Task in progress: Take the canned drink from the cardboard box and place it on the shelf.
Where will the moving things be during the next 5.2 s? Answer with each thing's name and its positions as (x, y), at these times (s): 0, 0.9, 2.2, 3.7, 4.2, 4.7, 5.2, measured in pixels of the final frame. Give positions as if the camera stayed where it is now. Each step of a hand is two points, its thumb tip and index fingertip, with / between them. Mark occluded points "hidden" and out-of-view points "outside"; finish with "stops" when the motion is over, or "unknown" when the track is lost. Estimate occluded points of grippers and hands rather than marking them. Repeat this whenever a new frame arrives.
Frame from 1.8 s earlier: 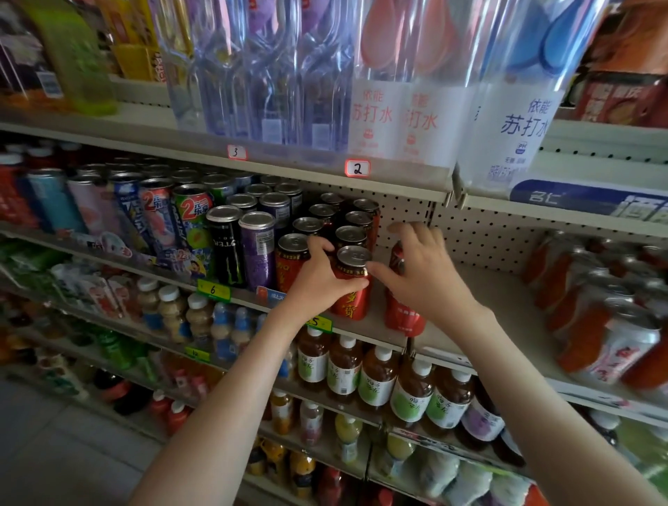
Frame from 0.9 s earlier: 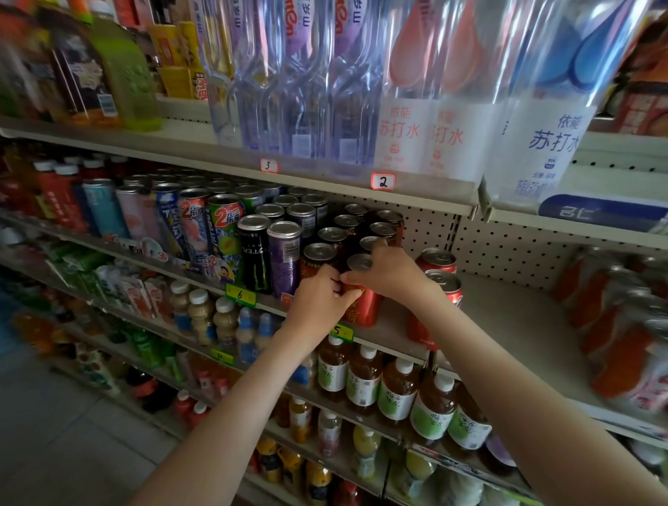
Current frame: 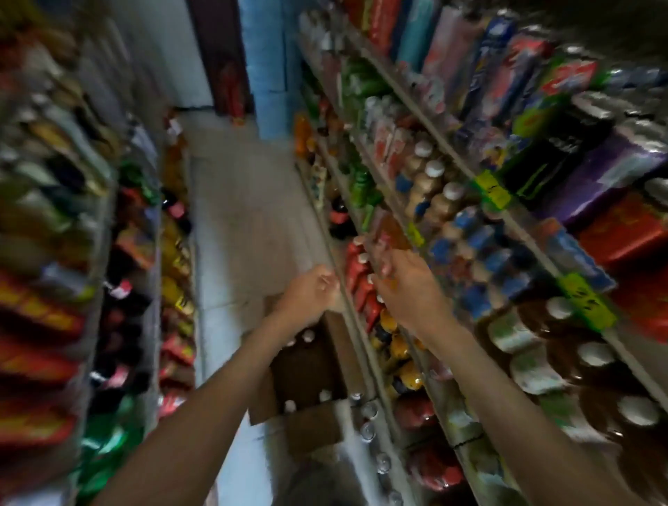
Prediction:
red Coca-Cola can: (309, 336) (333, 304) (312, 314) outside outside outside outside
red Coca-Cola can: (290, 341) (290, 341) (284, 328) outside outside outside outside
left hand: (336, 290)/(337, 288) (289, 346)/(283, 346) (288, 307)/(289, 317) outside outside outside outside
right hand: (378, 273)/(386, 269) (304, 344)/(306, 339) (301, 303)/(307, 298) outside outside outside outside

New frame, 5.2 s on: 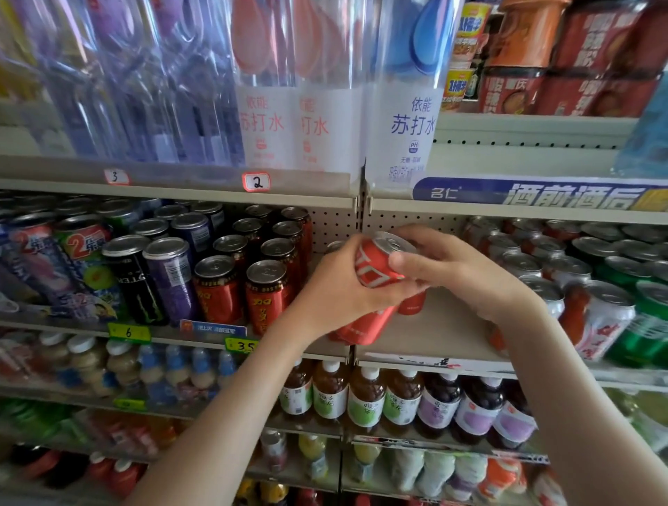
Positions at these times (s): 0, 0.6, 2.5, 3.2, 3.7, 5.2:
red Coca-Cola can: hidden hidden (319, 246) (319, 247) (320, 225) (320, 225)
red Coca-Cola can: (347, 307) (347, 307) (347, 307) (347, 307) (335, 308) (317, 269)
red Coca-Cola can: (374, 287) (434, 303) (417, 316) stops
left hand: (418, 292)/(391, 247) (410, 263)/(395, 240) (287, 239)/(297, 241) (294, 237)/(295, 238) (301, 244)/(297, 235) (294, 250)/(321, 230)
right hand: (376, 265)/(373, 247) (424, 293)/(435, 272) (315, 236)/(310, 218) (316, 242)/(325, 218) (333, 309)/(328, 274) (318, 224)/(323, 226)

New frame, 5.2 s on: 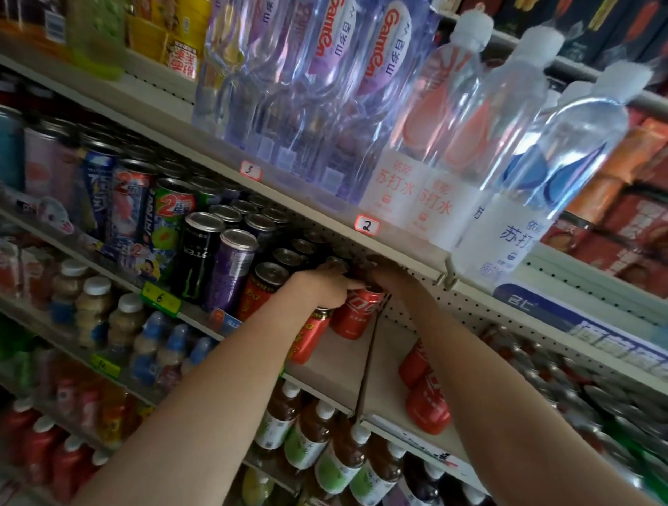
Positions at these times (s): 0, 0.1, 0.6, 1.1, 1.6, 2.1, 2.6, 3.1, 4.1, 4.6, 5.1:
red Coca-Cola can: (356, 312) (356, 311) (354, 308) (352, 304) (353, 301) (378, 290) stops
red Coca-Cola can: (414, 365) (414, 365) (414, 365) (414, 365) (414, 365) (424, 352) (407, 329) (366, 321) (406, 317) stops
red Coca-Cola can: (428, 404) (428, 404) (428, 404) (428, 404) (428, 404) (428, 404) (428, 404) (428, 404) (417, 369) (361, 350) (353, 345)
left hand: (342, 285)/(369, 277) (340, 285)/(368, 278) (354, 284)/(361, 271) (340, 282)/(350, 264) (342, 285)/(362, 268) (343, 283)/(349, 265) (344, 285)/(349, 266) (344, 284)/(351, 268) (366, 301)/(374, 294) (343, 300)/(367, 295) (347, 304)/(368, 299)

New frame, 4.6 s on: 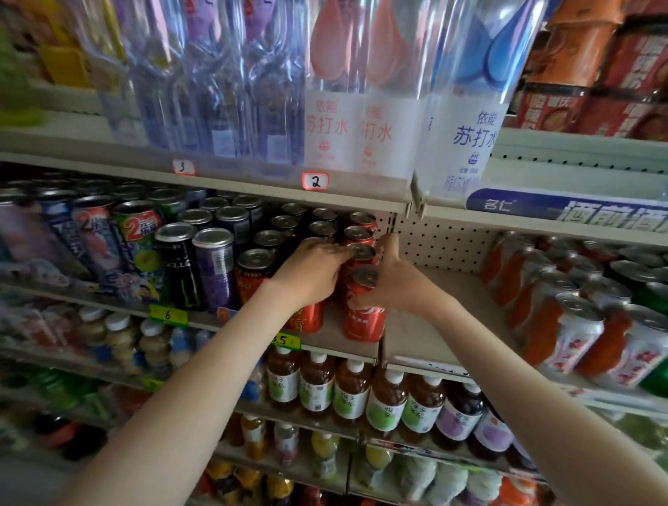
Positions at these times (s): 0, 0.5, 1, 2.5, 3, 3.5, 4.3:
left hand: (334, 263)/(357, 250) (339, 265)/(359, 253) (330, 261)/(353, 236) outside unknown
right hand: (351, 303)/(372, 243) (336, 305)/(364, 250) (341, 300)/(375, 249) outside unknown

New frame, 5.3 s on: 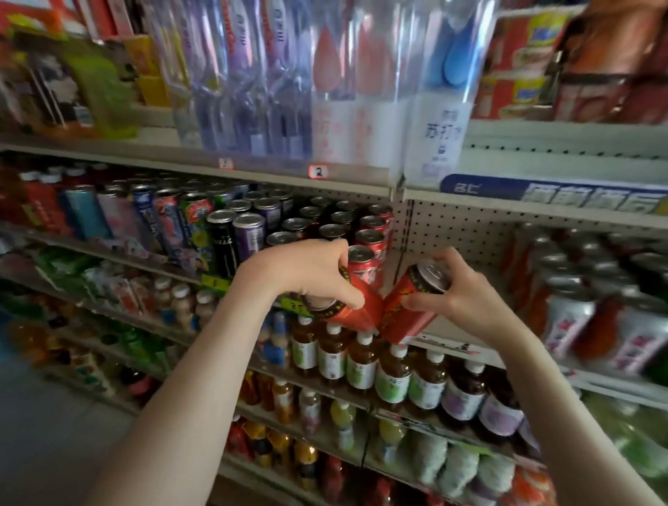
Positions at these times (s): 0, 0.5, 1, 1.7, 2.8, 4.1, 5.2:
red Coca-Cola can: (369, 241) (369, 241) (369, 241) (369, 241) (369, 241) (372, 266) (406, 260)
red Coca-Cola can: (361, 265) (361, 265) (361, 265) (361, 265) (363, 278) (416, 291) (416, 291)
red and gold herbal tea can: (344, 303) (435, 287) (427, 284) (427, 280) (437, 296) (468, 303) (468, 303)
red and gold herbal tea can: (413, 303) (479, 284) (467, 282) (467, 273) (468, 255) stops
left hand: (364, 300)/(347, 270) (450, 288)/(436, 263) (451, 279)/(439, 262) (449, 255)/(431, 226) (378, 284)/(369, 237) (375, 254)/(382, 233) (411, 258)/(408, 253)
right hand: (399, 301)/(420, 265) (467, 284)/(481, 246) (454, 279)/(461, 249) (465, 247)/(482, 228) (429, 295)/(436, 256) (453, 262)/(470, 244) (463, 249)/(479, 235)

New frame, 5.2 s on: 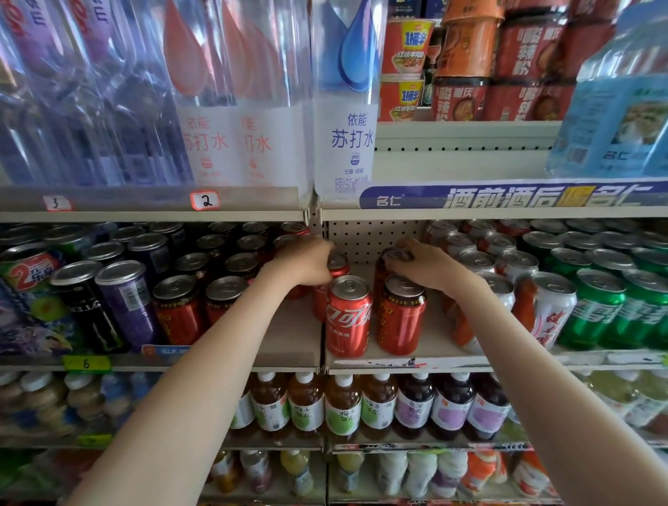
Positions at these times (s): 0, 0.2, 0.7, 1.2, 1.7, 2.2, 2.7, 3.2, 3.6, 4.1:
red Coca-Cola can: (295, 230) (295, 230) (295, 230) (295, 230) (295, 230) (295, 230) (295, 230) (302, 259) stops
red Coca-Cola can: (287, 246) (287, 246) (296, 275) (294, 272) (303, 272) (337, 246) (345, 244) (344, 242) (339, 259) (338, 254)
red Coca-Cola can: (331, 282) (347, 267) (353, 265) stops
left hand: (335, 277)/(331, 273) (350, 274)/(351, 268) (310, 254)/(319, 235) (313, 262)/(277, 236) (317, 253)/(289, 240) (352, 245)/(348, 249) (349, 220)/(346, 211) (309, 233)/(303, 233) (317, 234)/(306, 230) (319, 228)/(315, 228)
right hand: (386, 259)/(397, 241) (387, 259)/(396, 240) (384, 259)/(396, 241) (373, 260)/(380, 241) (380, 264)/(382, 250) (382, 261)/(367, 245) (383, 262)/(369, 245) (379, 243)/(382, 235) (331, 249)/(339, 240) (337, 248)/(344, 243)

